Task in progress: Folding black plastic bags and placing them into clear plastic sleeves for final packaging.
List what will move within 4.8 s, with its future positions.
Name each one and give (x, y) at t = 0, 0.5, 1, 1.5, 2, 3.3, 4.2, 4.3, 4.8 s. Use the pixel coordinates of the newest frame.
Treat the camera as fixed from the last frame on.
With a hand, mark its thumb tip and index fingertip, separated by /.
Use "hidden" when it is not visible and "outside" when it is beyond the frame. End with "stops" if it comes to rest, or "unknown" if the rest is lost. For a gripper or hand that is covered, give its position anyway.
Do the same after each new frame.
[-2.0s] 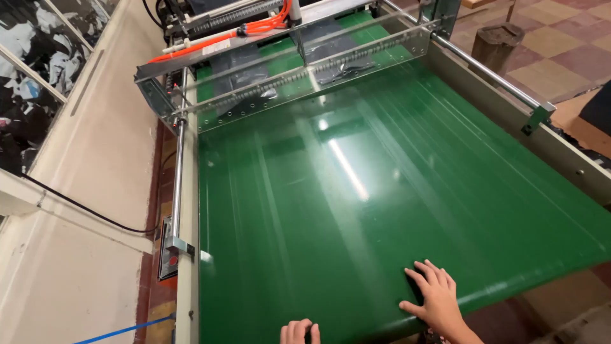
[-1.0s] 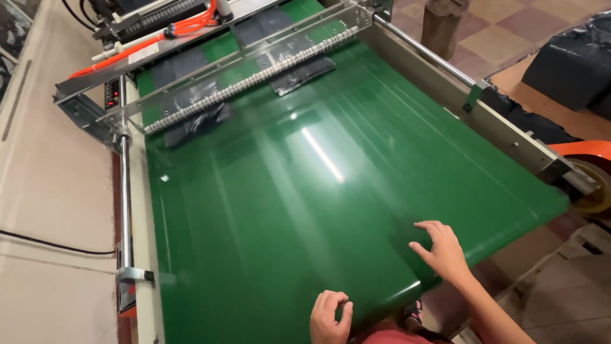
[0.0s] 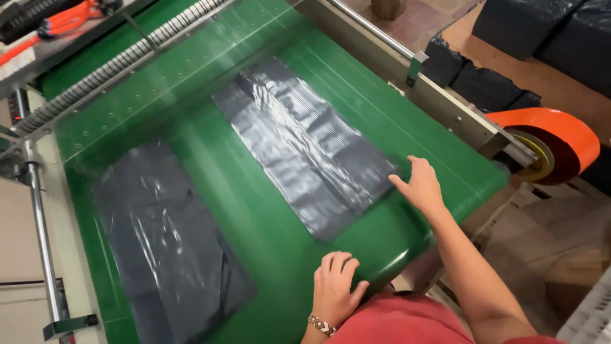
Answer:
black plastic bag: (304, 145) (325, 168) (320, 168) (331, 217) (324, 191) (319, 208) (335, 216) (335, 216) (336, 211)
left hand: (365, 283)/(356, 265) (372, 288)/(359, 258) (365, 277)/(349, 259) (317, 313)/(313, 316) (266, 192)/(264, 194) (245, 215)/(274, 202) (342, 216)/(327, 194) (334, 220)/(314, 199) (315, 260)/(313, 265)
right hand: (391, 177)/(410, 158) (403, 204)/(417, 199) (397, 181)/(388, 159) (427, 238)/(417, 236) (330, 139)/(331, 136) (363, 192)/(357, 191) (311, 225)/(309, 196) (318, 221)/(318, 190) (334, 268)/(316, 239)

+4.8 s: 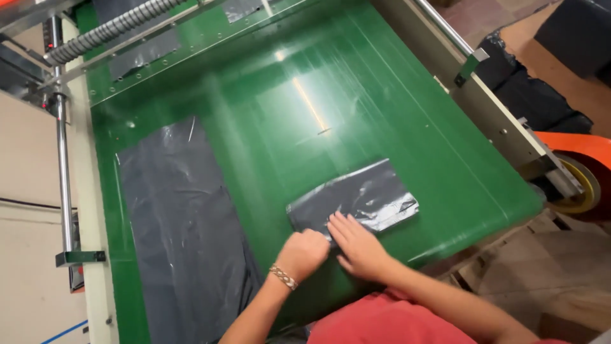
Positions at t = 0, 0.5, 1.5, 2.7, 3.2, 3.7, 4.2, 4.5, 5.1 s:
black plastic bag: (353, 201) (365, 209) stops
black plastic bag: (186, 234) (186, 234) (178, 242) (169, 251) (176, 247) (168, 249) (175, 254) (202, 289) (236, 241)
left hand: (323, 245)/(320, 250) (336, 214)/(336, 212) (228, 324)/(217, 297) (226, 305)/(207, 285) (249, 336)/(230, 289) (205, 326)/(206, 320) outside outside (169, 238)/(168, 243)
right hand: (340, 257)/(328, 225) (385, 218)/(381, 219) (252, 286)/(250, 268) (252, 288)/(258, 276) (239, 274)/(255, 274) (262, 306)/(226, 291) (251, 319)/(236, 317) (302, 325)/(304, 321) (222, 196)/(234, 184)

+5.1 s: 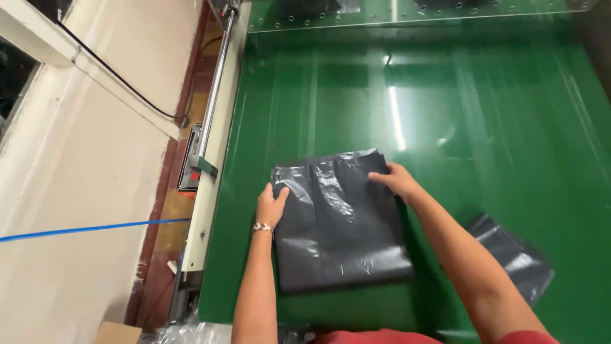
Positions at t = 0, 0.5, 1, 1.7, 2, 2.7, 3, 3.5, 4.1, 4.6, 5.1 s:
black plastic bag: (339, 222) (341, 216) (340, 217) (339, 253) (335, 257) (334, 258) (340, 256) (362, 274) (371, 270) (417, 295) (544, 342)
left hand: (285, 188)/(279, 191) (282, 179)/(275, 181) (343, 222)/(338, 214) (282, 224)/(291, 227) (277, 237)/(265, 227) (323, 272)/(303, 236) (301, 290)/(297, 280) (319, 241)/(337, 266) (345, 252)/(330, 255) (394, 306)/(383, 292) (469, 263)/(456, 255)
right hand: (364, 176)/(371, 169) (376, 167)/(388, 156) (363, 172)/(369, 158) (394, 274)/(389, 270) (386, 291)/(387, 273) (348, 258)/(365, 221) (325, 297)/(325, 259) (368, 317)/(363, 319) (390, 277)/(387, 274) (416, 301)/(423, 291) outside/(567, 334)

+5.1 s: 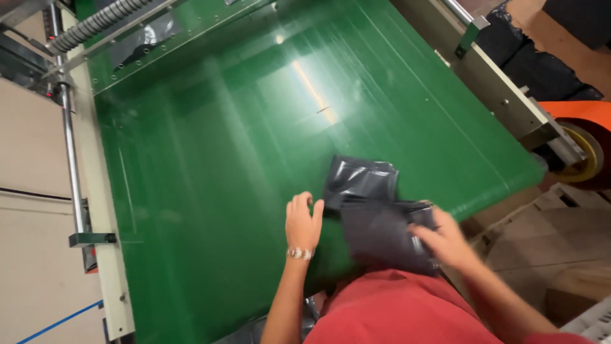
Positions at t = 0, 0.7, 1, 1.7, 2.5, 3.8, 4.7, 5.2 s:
black plastic bag: (390, 234) (437, 188) (361, 181) (360, 171) (333, 204) (301, 227) stops
left hand: (320, 203)/(312, 201) (340, 177)/(330, 178) (303, 167)/(318, 183) (349, 170)/(323, 156) (290, 247)/(268, 232) outside outside outside
right hand: (412, 227)/(410, 217) (464, 173)/(467, 165) (385, 171)/(386, 164) (351, 208)/(352, 173) (332, 200)/(332, 193) (242, 262)/(235, 261) outside outside

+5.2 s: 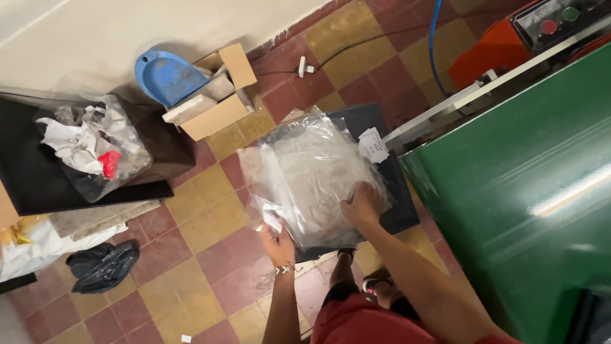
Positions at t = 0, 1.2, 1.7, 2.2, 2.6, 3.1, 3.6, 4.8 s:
black plastic bag: (594, 317) (594, 317) (580, 337) outside (539, 341) (531, 310) (495, 283) (508, 274)
clear plastic sleeve: (291, 183) (480, 229) (575, 227) (573, 238) (579, 230) (574, 225) (567, 228) (572, 240)
left hand: (281, 220)/(276, 221) (403, 223)/(393, 212) (571, 280)/(581, 255) outside (543, 280)/(550, 270) (554, 263)/(544, 261) (566, 271)/(559, 265) (555, 299)/(546, 286)
right hand: (341, 203)/(357, 193) (539, 248)/(564, 227) outside outside outside outside (564, 332)/(573, 310) (589, 309)/(586, 285)

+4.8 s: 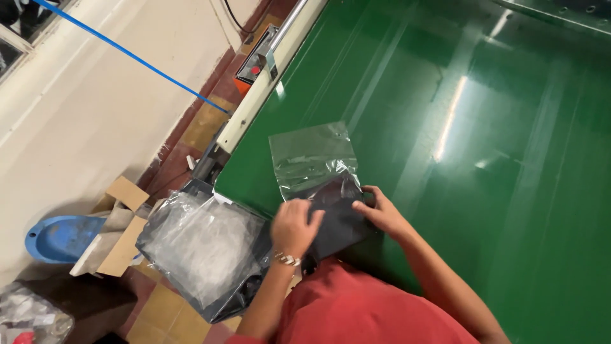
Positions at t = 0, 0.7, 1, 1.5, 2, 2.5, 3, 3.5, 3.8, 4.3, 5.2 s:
black plastic bag: (332, 215) (332, 213) (334, 213) (336, 217) (350, 231) (292, 179) (330, 182) stops
clear plastic sleeve: (315, 170) (323, 184) (325, 182) (325, 195) (340, 225) (303, 182) (338, 188) stops
small white paper label: hidden hidden hidden hidden hidden hidden (215, 190) (223, 189) (222, 189) (162, 196) (402, 248)
left hand: (320, 211)/(310, 207) (301, 221)/(294, 219) (298, 211)/(302, 217) (305, 233)/(308, 239) (313, 244)/(316, 262) (289, 215)/(297, 230) (222, 203)/(219, 204) (224, 188)/(208, 187) (211, 191)/(213, 189) (166, 207)/(160, 214) (352, 234)/(345, 220)
right hand: (349, 204)/(358, 191) (364, 189)/(364, 193) (362, 186)/(363, 192) (370, 202)/(372, 206) (410, 218)/(409, 218) (396, 160)/(394, 158) (408, 195)/(411, 194) (421, 200)/(417, 204) (419, 189)/(413, 198) (411, 190)/(416, 190) (405, 250)/(405, 248)

